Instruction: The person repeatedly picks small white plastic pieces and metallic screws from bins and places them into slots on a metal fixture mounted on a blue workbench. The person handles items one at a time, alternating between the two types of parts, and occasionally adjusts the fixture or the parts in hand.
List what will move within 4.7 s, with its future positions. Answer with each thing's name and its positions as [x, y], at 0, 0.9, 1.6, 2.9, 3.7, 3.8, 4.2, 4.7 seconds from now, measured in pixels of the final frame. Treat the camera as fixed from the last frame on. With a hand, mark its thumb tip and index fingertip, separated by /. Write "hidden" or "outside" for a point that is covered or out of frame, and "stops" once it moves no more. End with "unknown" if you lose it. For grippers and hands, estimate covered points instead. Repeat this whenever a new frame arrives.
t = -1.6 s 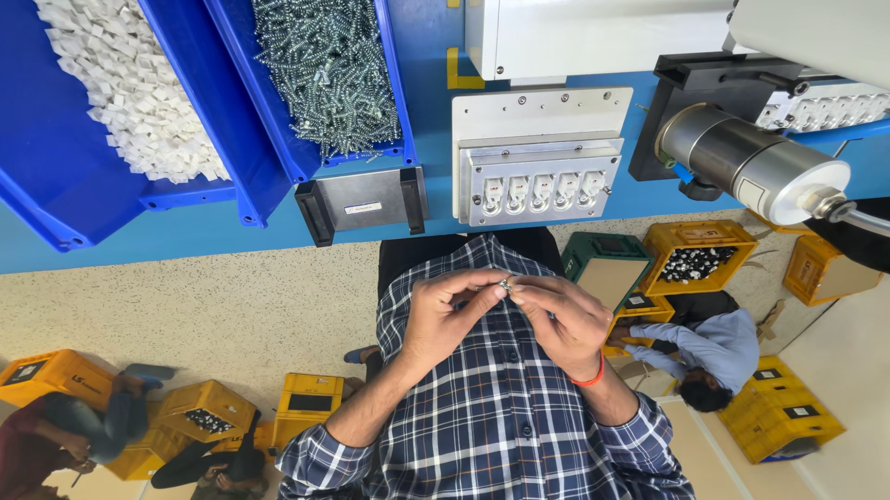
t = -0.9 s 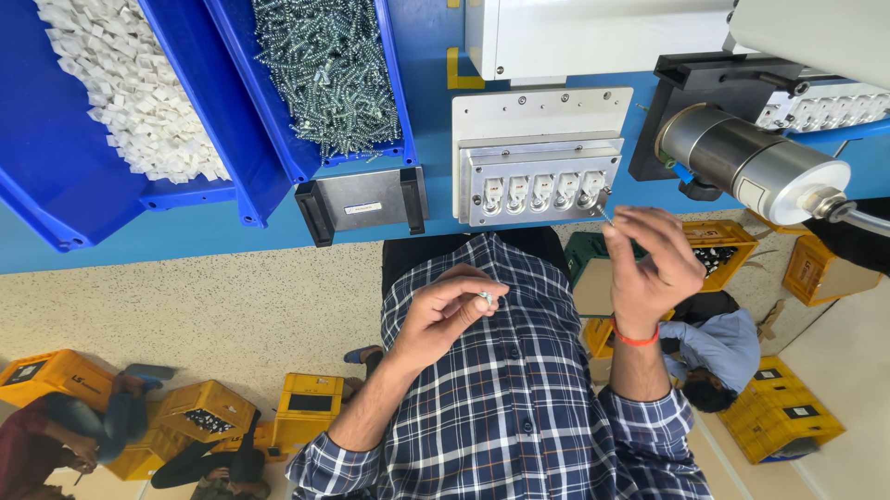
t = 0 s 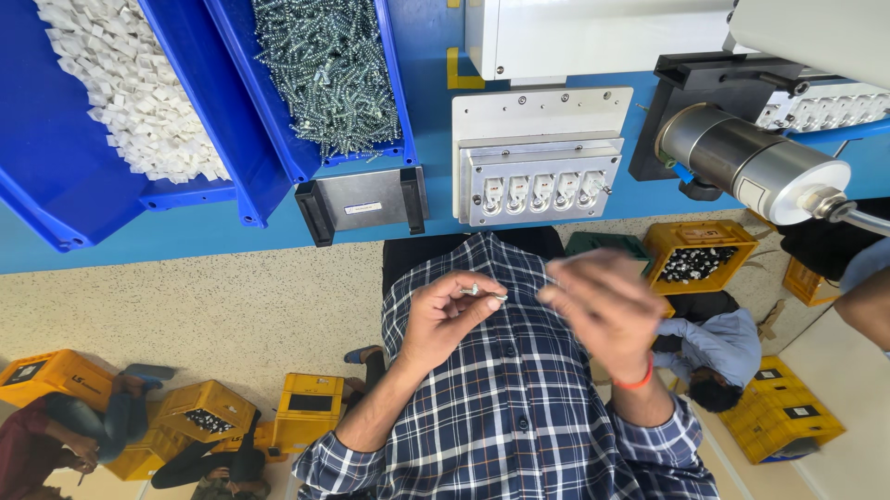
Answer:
bunch of metal screws: [480, 292] [488, 298] [451, 271] [464, 278] [465, 262] [462, 260] [467, 267] [494, 280]
metal screw: hidden [533, 291] [565, 196] stops
metal screw: hidden hidden hidden hidden [561, 222] [559, 208] [543, 195] [540, 196]
left hand: [494, 303]/[496, 289] [507, 309]/[517, 302] [470, 278]/[473, 259] [487, 289]/[489, 258] [466, 269]/[485, 250] [460, 265]/[482, 254] [469, 277]/[480, 265] [491, 280]/[493, 265]
right hand: [541, 294]/[553, 269] [540, 295]/[546, 280] [567, 198]/[575, 193] [504, 313]/[508, 290] [567, 235]/[582, 230] [565, 218]/[575, 213] [551, 200]/[551, 193] [499, 299]/[510, 278]

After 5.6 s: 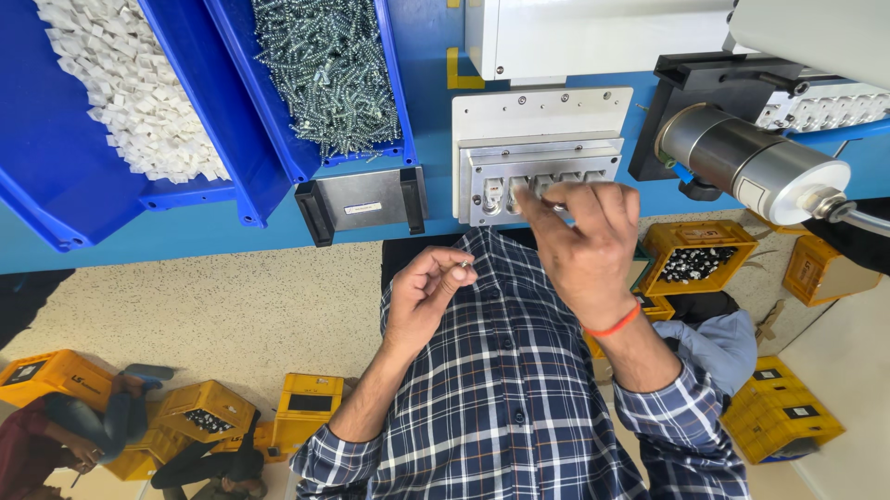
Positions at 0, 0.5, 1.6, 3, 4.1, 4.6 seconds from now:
metal five-slot fixture plate: [537, 187] [537, 187] [529, 193] [364, 214] stops
bunch of metal screws: [466, 267] [481, 278] hidden hidden hidden hidden
handful of small white plastic pieces: hidden hidden hidden [142, 123] [341, 273] [322, 270]
left hand: [463, 271]/[470, 261] [489, 280]/[489, 274] [362, 282]/[360, 266] [120, 95]/[141, 83] [334, 269]/[355, 275] [314, 263]/[329, 253]
right hand: [528, 210]/[520, 191] [492, 292]/[490, 278] [542, 214]/[533, 151] [382, 249]/[368, 216] [386, 267]/[389, 255] [403, 221]/[401, 212]

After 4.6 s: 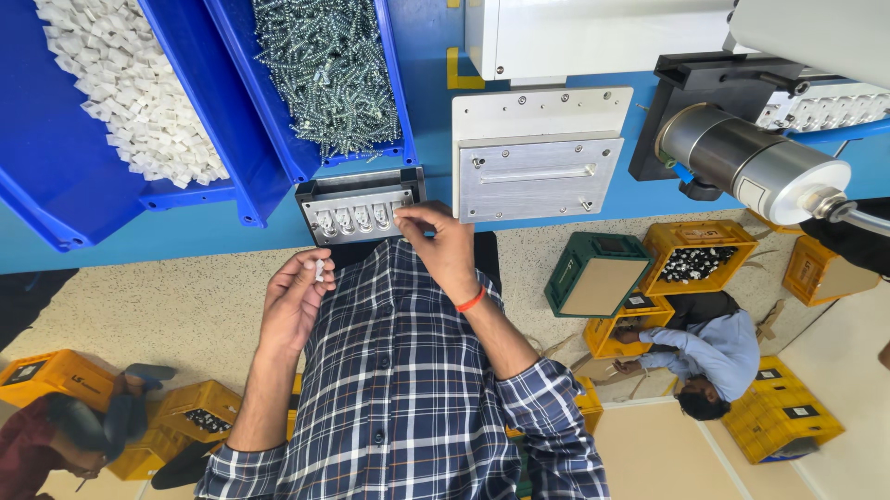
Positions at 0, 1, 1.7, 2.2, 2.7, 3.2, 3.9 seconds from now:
handful of small white plastic pieces: [318, 269] [319, 264] [338, 263] [345, 254] [328, 268] [330, 261] [313, 254]
left hand: [311, 263]/[326, 253] [309, 258]/[326, 252] [329, 256]/[344, 251] [347, 253]/[359, 241] [317, 255]/[336, 255] [321, 258]/[333, 251] [307, 250]/[317, 241]
right hand: [399, 221]/[397, 212] [399, 217]/[397, 208] [389, 227]/[391, 209] [377, 238]/[378, 227] [379, 218]/[379, 210] [380, 211]/[374, 211] [365, 229]/[361, 219]

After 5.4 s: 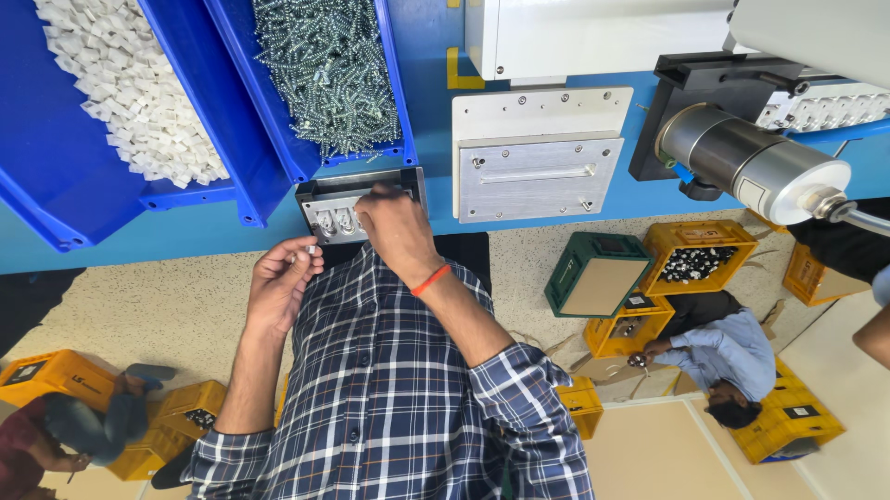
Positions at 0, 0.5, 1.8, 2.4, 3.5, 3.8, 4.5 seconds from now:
white plastic and screw assemblies: hidden hidden hidden hidden [362, 219] [318, 231] [330, 231]
left hand: [305, 253]/[312, 242] [316, 252]/[332, 244] [296, 262]/[300, 247] [189, 219]/[163, 194] [332, 238]/[318, 216] [322, 245]/[311, 227] [349, 242]/[342, 223]
right hand: [363, 215]/[361, 214] [335, 251]/[322, 243] [303, 265]/[290, 253] [326, 229]/[318, 222] [359, 234]/[363, 211] [382, 223]/[377, 211] [400, 227]/[399, 214]

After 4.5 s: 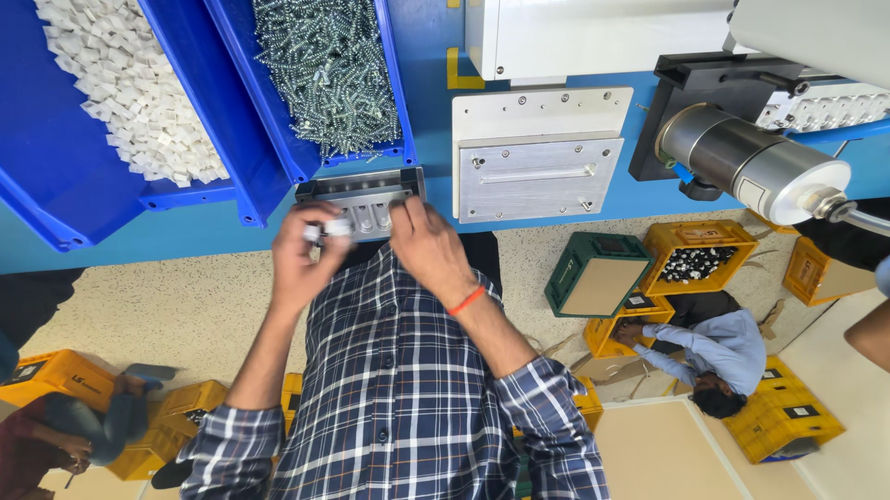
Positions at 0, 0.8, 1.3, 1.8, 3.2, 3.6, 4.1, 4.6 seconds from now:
metal five-slot fixture plate: [366, 217] [364, 215] [463, 242] [669, 188] hidden [673, 190] stops
metal five-slot fixture plate: [820, 111] [820, 111] [820, 111] [820, 111] [541, 192] [559, 184] stops
white plastic and screw assemblies: [328, 229] [12, 240] [12, 216] stops
left hand: [348, 241]/[341, 222] outside [217, 249]/[202, 256] [425, 254]/[422, 247] [487, 223]/[456, 175] [451, 254]/[440, 219] [435, 248]/[428, 220] [433, 244]/[427, 219]
right hand: [398, 226]/[397, 213] [349, 229]/[326, 197] [476, 246]/[482, 226] [678, 190]/[707, 163] [584, 206]/[629, 150] [789, 35]/[852, 7] [760, 74]/[814, 60] [643, 178]/[669, 171]

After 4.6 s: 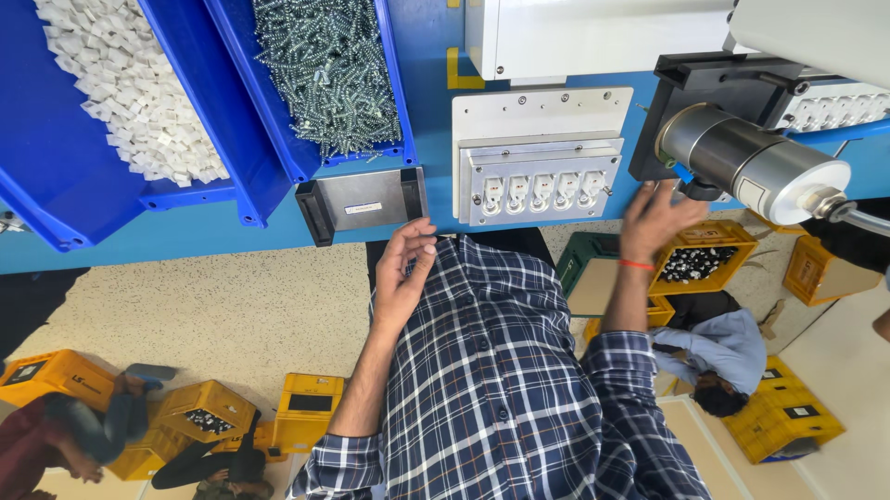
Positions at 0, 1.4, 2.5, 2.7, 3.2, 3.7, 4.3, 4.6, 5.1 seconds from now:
bunch of metal screws: hidden hidden hidden [355, 144] [374, 172] [369, 189] [344, 145] [351, 146] [475, 291]
left hand: [433, 248]/[427, 223] [330, 243]/[306, 222] [379, 147]/[373, 135] [363, 141]/[359, 135] [372, 179]/[367, 157] [373, 195]/[370, 173] [342, 146]/[346, 128] [348, 152]/[356, 130] [476, 296]/[483, 272]
right hand: [643, 180]/[668, 173] [546, 199]/[568, 186] [566, 183]/[574, 166] [572, 178]/[578, 160] [564, 178]/[566, 161] [578, 182]/[582, 162] [563, 187]/[579, 170] [556, 193]/[566, 176] [500, 304]/[508, 288]

